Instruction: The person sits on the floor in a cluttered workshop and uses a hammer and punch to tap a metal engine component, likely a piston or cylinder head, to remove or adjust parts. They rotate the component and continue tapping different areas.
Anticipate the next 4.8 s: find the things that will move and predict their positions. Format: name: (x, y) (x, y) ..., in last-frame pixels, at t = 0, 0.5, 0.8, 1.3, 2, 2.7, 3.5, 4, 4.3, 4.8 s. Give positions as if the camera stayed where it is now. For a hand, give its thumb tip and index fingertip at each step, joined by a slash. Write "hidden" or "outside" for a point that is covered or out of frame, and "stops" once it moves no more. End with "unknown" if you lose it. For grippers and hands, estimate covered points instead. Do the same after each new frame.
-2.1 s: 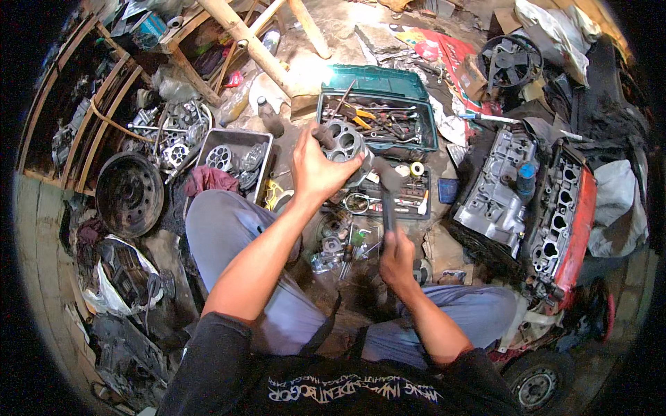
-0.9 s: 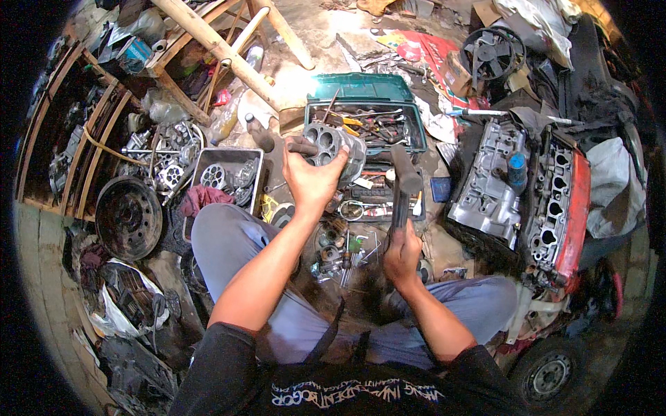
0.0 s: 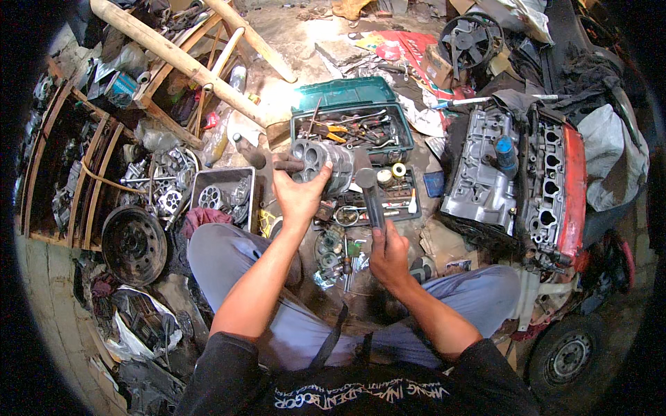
aluminium compressor cylinder block with shaft: (323, 168) (313, 166) (315, 168) (326, 169) (359, 170) (338, 144) (333, 150) (325, 152) (319, 151) (283, 135)
hammer with steel pipe handle: (374, 208) (393, 207) (384, 206) (395, 206) (423, 155) (395, 149) (481, 155) (489, 164) (490, 165) (476, 162)
left hand: (327, 164)/(294, 160) (320, 163)/(287, 159) (311, 162)/(278, 158) (303, 162)/(293, 154) (323, 172)/(318, 143) (283, 129)/(299, 105) (277, 128)/(322, 114) (291, 134)/(328, 121) (332, 134)/(361, 120) (282, 131)/(335, 106)
right hand: (373, 232)/(377, 223) (387, 224)/(387, 220) (383, 222)/(384, 224) (392, 221)/(386, 223) (392, 172)/(403, 156) (346, 189)/(394, 119) (450, 150)/(443, 130) (460, 155)/(450, 153) (463, 157)/(449, 158) (448, 158)/(438, 163)

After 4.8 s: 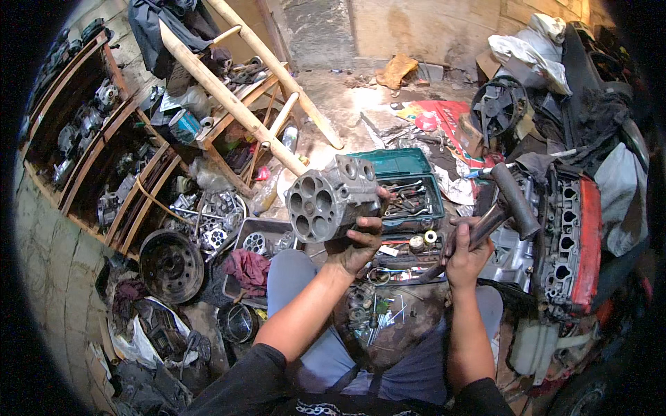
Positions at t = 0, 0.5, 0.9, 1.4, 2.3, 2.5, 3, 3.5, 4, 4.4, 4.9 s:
aluminium compressor cylinder block with shaft: (332, 200) (314, 206) (336, 210) (337, 207) (345, 196) (350, 197) (372, 213) (382, 226) (380, 226) (378, 225) (353, 219)
hammer with steel pipe handle: (485, 226) (468, 230) (460, 232) (461, 231) (458, 233) (459, 233) (417, 231) (417, 227) (434, 237) (449, 245) (451, 245)
left hand: (332, 197)/(373, 181) (307, 194)/(348, 176) (284, 199)/(319, 172) (286, 195)/(320, 176) (315, 211)/(315, 175) (326, 218)/(306, 176) (384, 247)/(337, 199) (395, 261)/(358, 218) (387, 264)/(348, 218) (372, 253)/(326, 208) (339, 217)/(314, 202)
right hand: (461, 223)/(454, 228) (451, 226)/(448, 227) (454, 225)/(449, 225) (453, 226)/(451, 227) (452, 226)/(447, 229) (453, 226)/(450, 227) (420, 234)/(418, 222) (421, 225)/(417, 224) (424, 235)/(422, 226) (424, 240)/(418, 233) (437, 238)/(440, 238)

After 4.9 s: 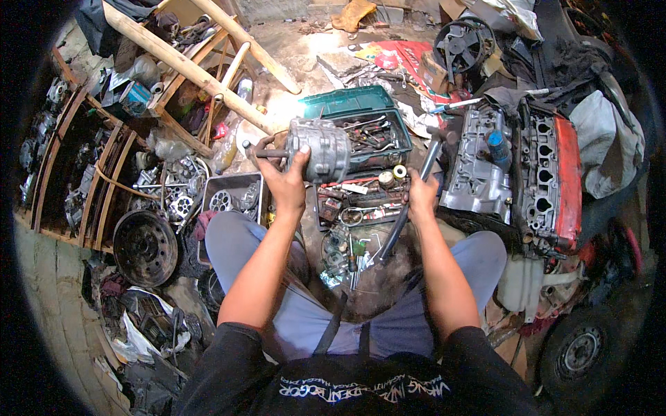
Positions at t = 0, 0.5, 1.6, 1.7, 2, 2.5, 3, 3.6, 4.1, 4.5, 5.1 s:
aluminium compressor cylinder block with shaft: (317, 152) (301, 209) (320, 225) (321, 225) (317, 224) (323, 219) (329, 217) (341, 212) (331, 207) (335, 208) (341, 209)
hammer with steel pipe handle: (427, 172) (410, 241) (384, 241) stops
screwdriver with amber handle: hidden hidden (355, 262) (355, 262) (357, 253) (397, 188) (363, 212) (358, 233) (357, 224) (356, 230) (357, 234)
left hand: (301, 151)/(274, 139) (280, 203)/(277, 203) (302, 218)/(307, 223) (302, 218)/(307, 223) (299, 219)/(306, 221) (300, 215)/(311, 215) (308, 216)/(325, 211) (319, 209)/(338, 203) (309, 206)/(328, 202) (312, 208)/(328, 205) (326, 208)/(326, 213)
right hand: (410, 170)/(413, 170) (407, 237)/(411, 240) (368, 241)/(373, 238) (364, 244)/(369, 241) (354, 250)/(359, 249) (402, 178)/(400, 179) (370, 206)/(369, 208) (360, 233)/(361, 229) (377, 231)/(379, 225) (372, 235)/(376, 231) (373, 234)/(376, 231)

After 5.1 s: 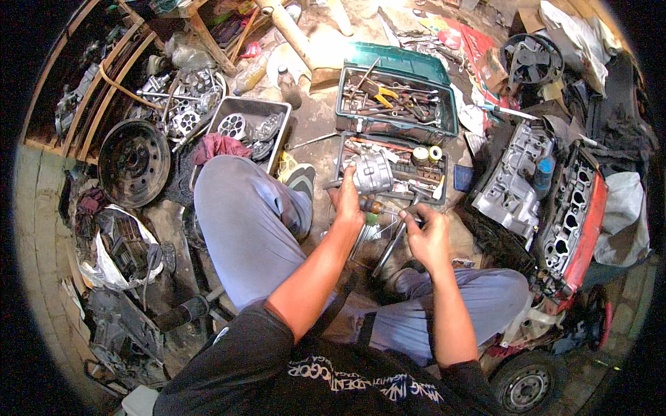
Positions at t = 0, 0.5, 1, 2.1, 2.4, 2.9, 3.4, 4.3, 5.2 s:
aluminium compressor cylinder block with shaft: (370, 173) (366, 174) (375, 184) (374, 198) (388, 188) (405, 185) (399, 226) (356, 204) (363, 197)
screwdriver with amber handle: (389, 209) (392, 204) (403, 197) (398, 191) (419, 183) (438, 181) (432, 211) (439, 206) (384, 206)
left hand: (355, 167)/(351, 172) (348, 168)/(350, 173) (358, 176)/(349, 180) (362, 197)/(374, 204) (351, 204)/(351, 193) (304, 191)/(306, 183) (386, 223)/(374, 202) (370, 208)/(345, 190) (369, 195)/(350, 185)
right hand: (407, 215)/(410, 212) (384, 210)/(384, 207) (383, 208)/(387, 202) (385, 191)/(391, 189) (406, 179)/(415, 178) (421, 178)/(429, 175) (413, 211)/(415, 203) (427, 202)/(418, 207) (378, 214)/(383, 211)

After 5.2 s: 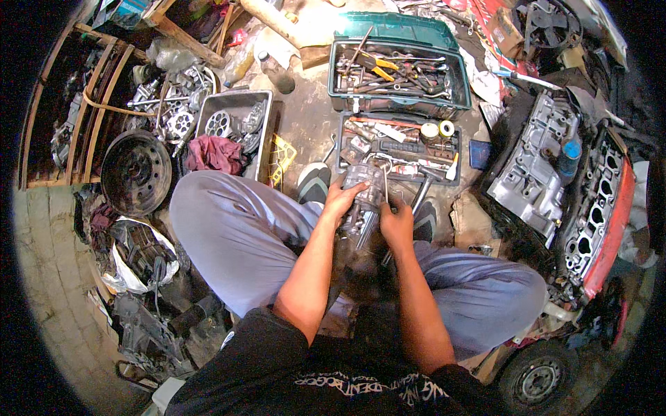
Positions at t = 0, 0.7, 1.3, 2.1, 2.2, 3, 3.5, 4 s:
aluminium compressor cylinder block with shaft: (364, 185) (372, 180) (373, 179) (364, 177) (360, 174) (353, 159) (353, 159) (380, 172)
screwdriver with amber handle: (387, 196) (394, 203) (402, 192) (388, 193) (392, 187) (422, 187) (418, 194) (422, 206)
left hand: (369, 184)/(350, 171) (374, 184)/(353, 171) (371, 183)/(352, 171) (371, 182)/(342, 169) (363, 177)/(342, 170) (349, 167)/(336, 156) (348, 164)/(337, 156) (384, 177)/(363, 164)
right hand: (381, 204)/(389, 198) (387, 208)/(394, 197) (405, 193)/(403, 201) (390, 197)/(392, 193) (396, 191)/(399, 187) (442, 167)/(423, 167) (426, 176)/(422, 171) (429, 202)/(424, 201)

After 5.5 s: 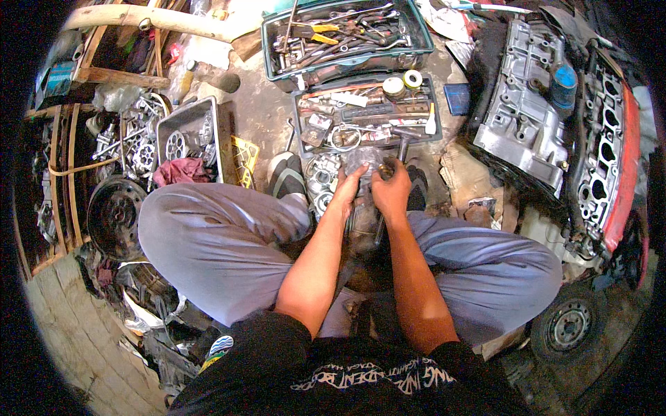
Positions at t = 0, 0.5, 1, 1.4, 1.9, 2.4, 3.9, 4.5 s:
hammer with steel pipe handle: (400, 162) (400, 162) (400, 162) (400, 162) (400, 162) (400, 162) (400, 162) (400, 180)
left hand: (367, 165)/(350, 163) (364, 161)/(357, 162) (367, 161)/(353, 156) (371, 162)/(375, 145) (367, 170)/(374, 155) (370, 166)/(362, 150) (378, 175)/(376, 156) (371, 177)/(374, 158)
right hand: (377, 172)/(389, 160) (373, 177)/(386, 164) (372, 178)/(384, 165) (375, 177)/(385, 165) (371, 174)/(383, 166) (373, 172)/(386, 167) (377, 175)/(390, 163) (408, 180)/(422, 187)

